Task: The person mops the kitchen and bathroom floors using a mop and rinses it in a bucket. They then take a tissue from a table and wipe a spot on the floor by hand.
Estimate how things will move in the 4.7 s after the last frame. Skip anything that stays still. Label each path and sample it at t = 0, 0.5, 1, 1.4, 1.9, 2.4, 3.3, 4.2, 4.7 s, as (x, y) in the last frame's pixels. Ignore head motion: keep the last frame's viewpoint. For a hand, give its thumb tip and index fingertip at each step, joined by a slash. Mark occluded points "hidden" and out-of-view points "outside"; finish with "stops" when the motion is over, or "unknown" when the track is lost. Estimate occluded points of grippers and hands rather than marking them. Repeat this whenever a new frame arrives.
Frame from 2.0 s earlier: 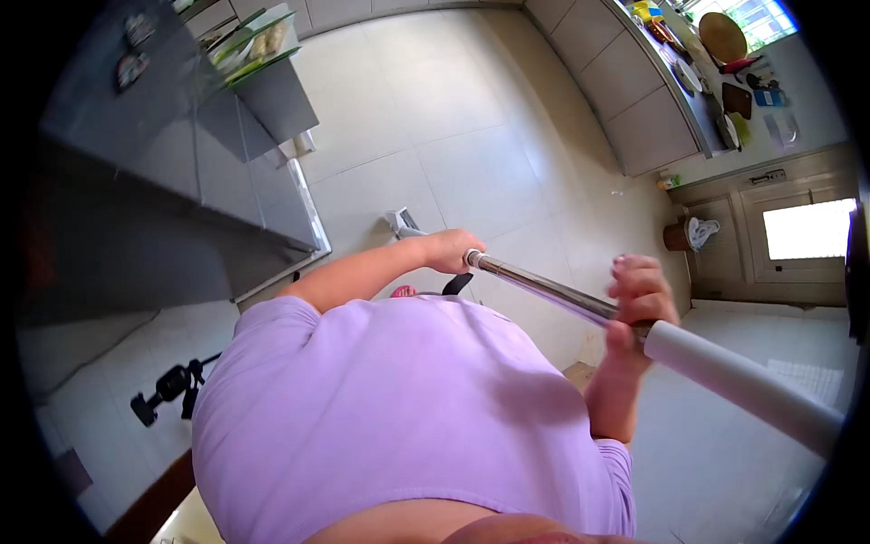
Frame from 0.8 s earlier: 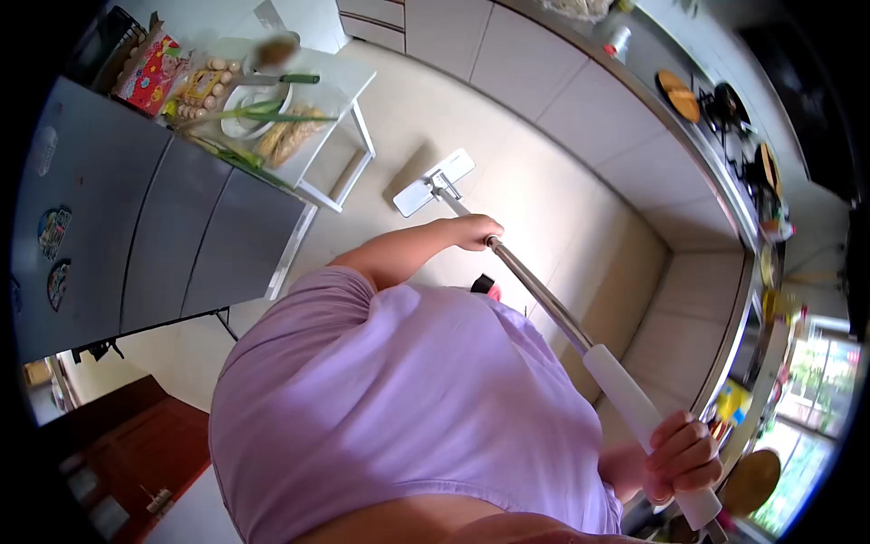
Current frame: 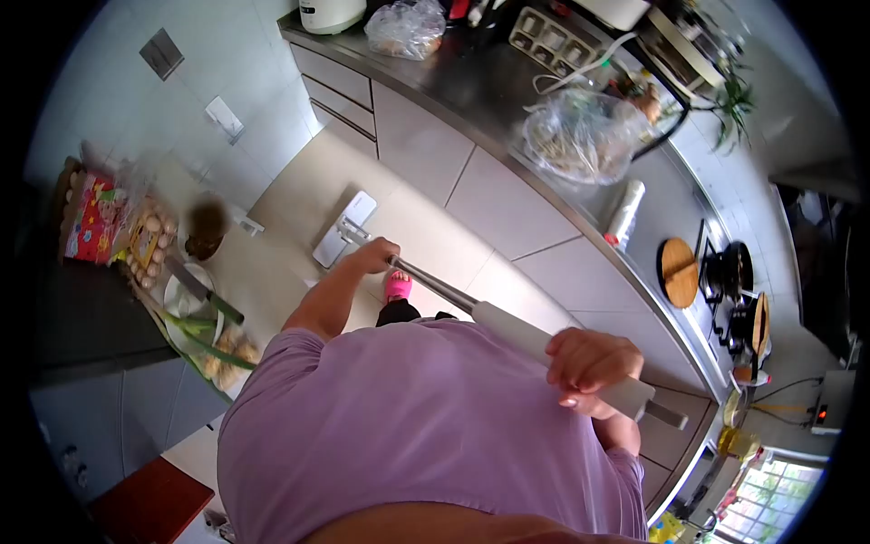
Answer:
white flat mop with metal pole: (421, 276) (360, 148) (425, 171) (611, 308) (701, 406) (716, 446) (693, 480) outside outside
left hand: (387, 260)/(391, 259) (335, 165)/(331, 154) (387, 183)/(381, 182) (541, 285)/(536, 283) (652, 392)/(654, 393) (683, 432)/(684, 432) (667, 463)/(669, 463) outside outside
right hand: (561, 402)/(586, 388) (380, 113)/(384, 106) (506, 164)/(505, 156) (707, 372)/(709, 366) (754, 455)/(755, 455) (751, 483)/(751, 483) (713, 516)/(710, 520) outside outside

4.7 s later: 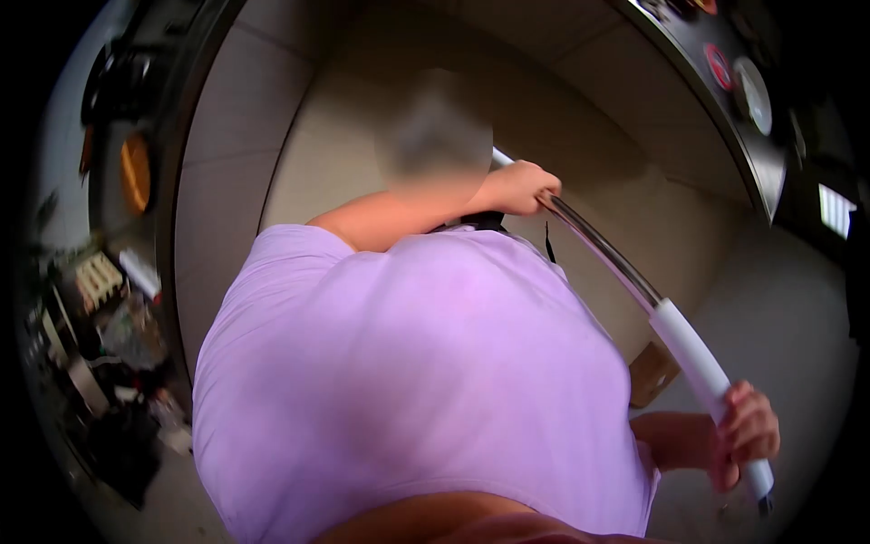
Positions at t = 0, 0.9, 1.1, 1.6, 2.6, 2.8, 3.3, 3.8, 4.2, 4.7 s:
white flat mop with metal pole: (582, 228) (593, 252) (681, 254) (738, 269) (744, 313) (747, 298) (736, 334) (757, 325) (765, 325) (764, 351)
left hand: (544, 205)/(549, 199) (528, 206)/(532, 205) (616, 209)/(620, 207) (692, 236)/(694, 237) (709, 278)/(709, 280) (711, 262)/(710, 264) (700, 307)/(699, 310) (724, 301)/(725, 303) (729, 298)/(728, 292) (726, 316)/(725, 311)
right hand: (726, 465)/(730, 461) (717, 387)/(723, 389) (756, 376)/(759, 377) (782, 378)/(782, 381) (767, 413)/(763, 421) (774, 391)/(768, 398) (762, 443)/(756, 450) (781, 415)/(776, 418) (798, 402)/(795, 405) (802, 430)/(791, 431)

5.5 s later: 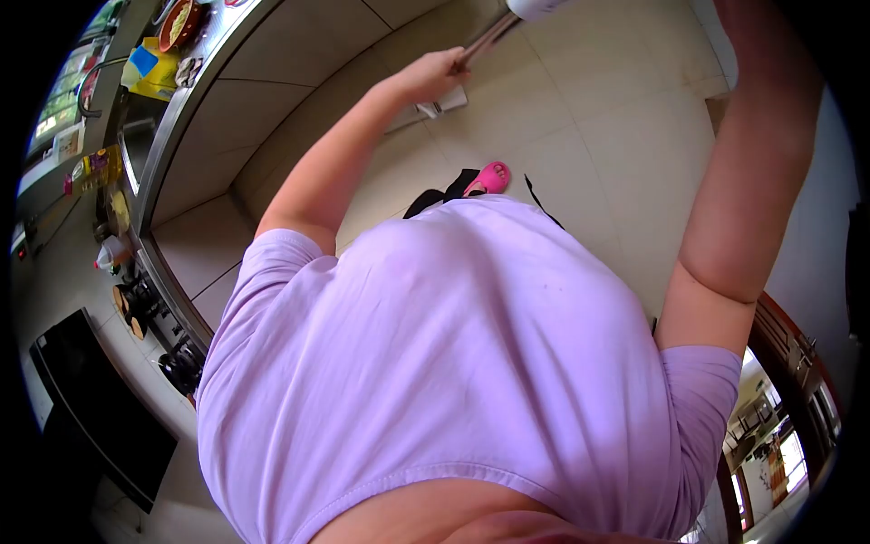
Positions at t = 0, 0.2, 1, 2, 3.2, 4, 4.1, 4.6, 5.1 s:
white flat mop with metal pole: (481, 44) (502, 123) (751, 258) hidden hidden hidden hidden hidden hidden
left hand: (468, 78)/(464, 71) (485, 130)/(481, 122) (662, 178)/(673, 173) unknown

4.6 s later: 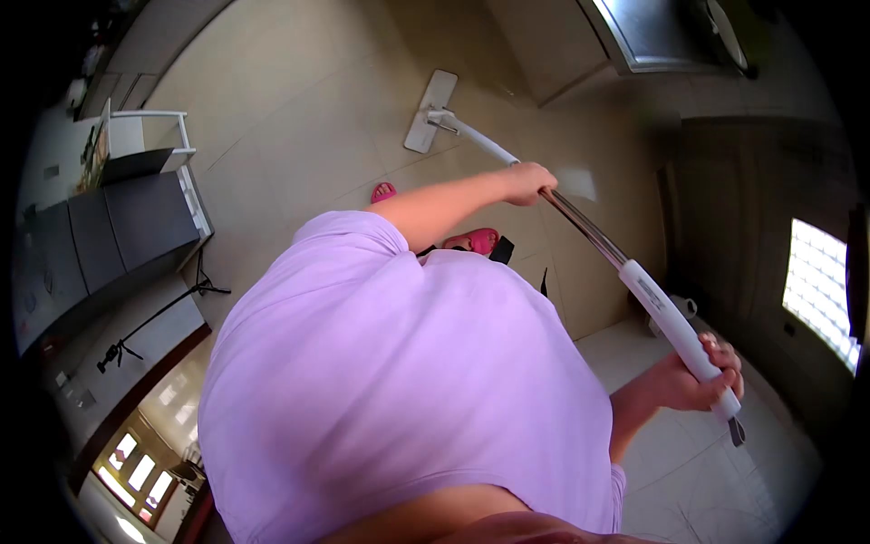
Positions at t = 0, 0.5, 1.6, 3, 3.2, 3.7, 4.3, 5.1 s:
white flat mop with metal pole: (574, 218) (590, 304) (506, 543) outside outside outside (288, 543) (288, 530)
left hand: (533, 194)/(538, 193) (559, 240)/(562, 239) (508, 504)/(506, 506) (600, 478)/(598, 481) (418, 514)/(417, 517) (330, 528)/(329, 530) (288, 510)/(288, 510) (296, 501)/(295, 499)
right hand: (734, 376)/(727, 369) (687, 495)/(694, 482) outside unknown

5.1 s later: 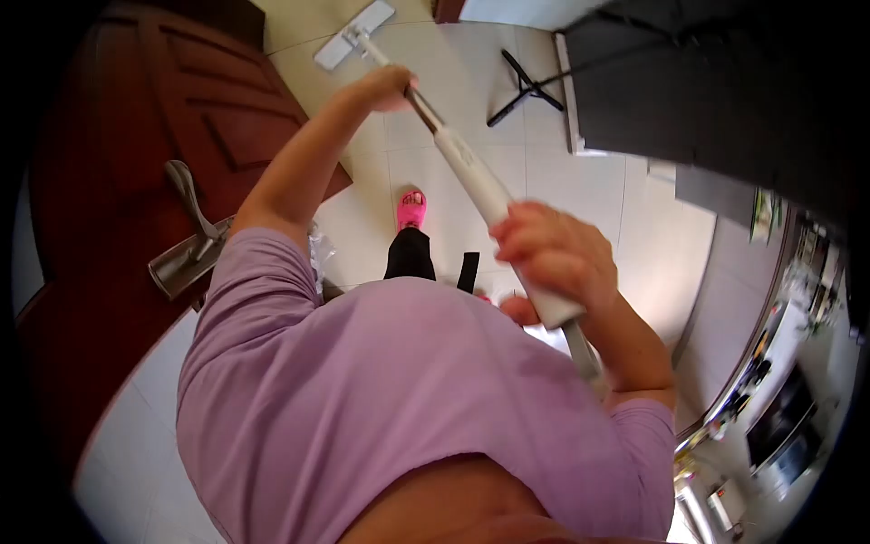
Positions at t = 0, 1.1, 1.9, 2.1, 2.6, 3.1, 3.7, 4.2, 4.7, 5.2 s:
white flat mop with metal pole: (421, 109) (663, 394) (665, 436) (652, 457) (625, 481) (663, 462) (717, 377) (698, 402) (649, 455) (628, 480)
left hand: (406, 97)/(403, 91) (634, 354)/(632, 349) (643, 409)/(647, 406) (632, 435)/(637, 431) (604, 465)/(607, 463) (644, 445)/(650, 440) (695, 342)/(697, 338) (682, 378)/(685, 376) (630, 435)/(633, 437) (604, 459)/(606, 459)
right hand: (485, 280)/(518, 256) (672, 480)/(673, 480) (663, 496)/(661, 499) (647, 513)/(645, 514) (631, 526)/(630, 530) (663, 513)/(662, 515) (717, 442)/(717, 433) (694, 451)/(696, 453) (652, 491)/(653, 494) (643, 517)/(644, 520)

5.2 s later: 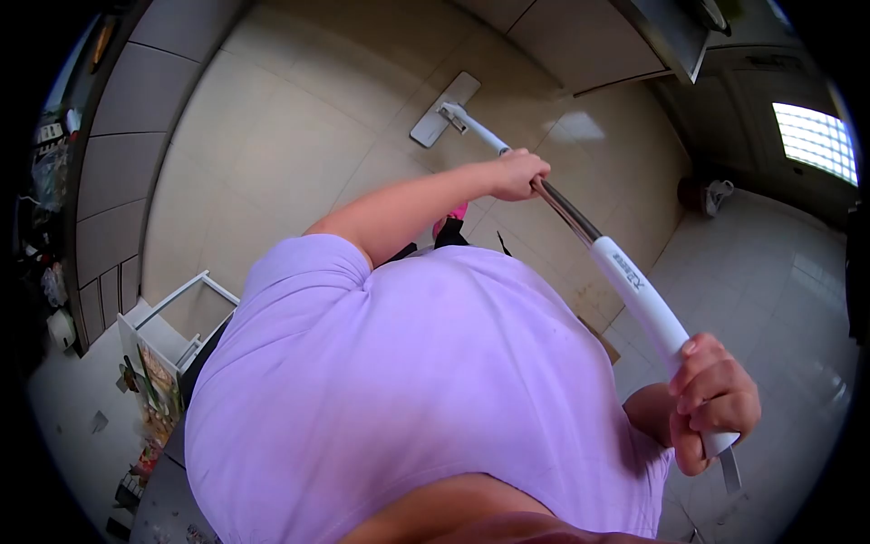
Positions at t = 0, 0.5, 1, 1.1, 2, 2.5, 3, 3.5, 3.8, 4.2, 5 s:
white flat mop with metal pole: (560, 204) (601, 266) (571, 244) (565, 243) (528, 72) (490, 100) (395, 156) (240, 193) (305, 192) (441, 190) (446, 487)
left hand: (536, 190)/(534, 180) (585, 236)/(580, 228) (559, 221)/(550, 215) (555, 217)/(545, 212) (522, 81)/(519, 72) (488, 110)/(485, 98) (440, 138)/(429, 125) (315, 146)/(300, 148) (372, 151)/(360, 143) (459, 173)/(460, 164) unknown
right hand: (679, 418)/(697, 423) (658, 498)/(672, 502) (653, 461)/(667, 460) (653, 461)/(669, 460) outside/(691, 6) unknown

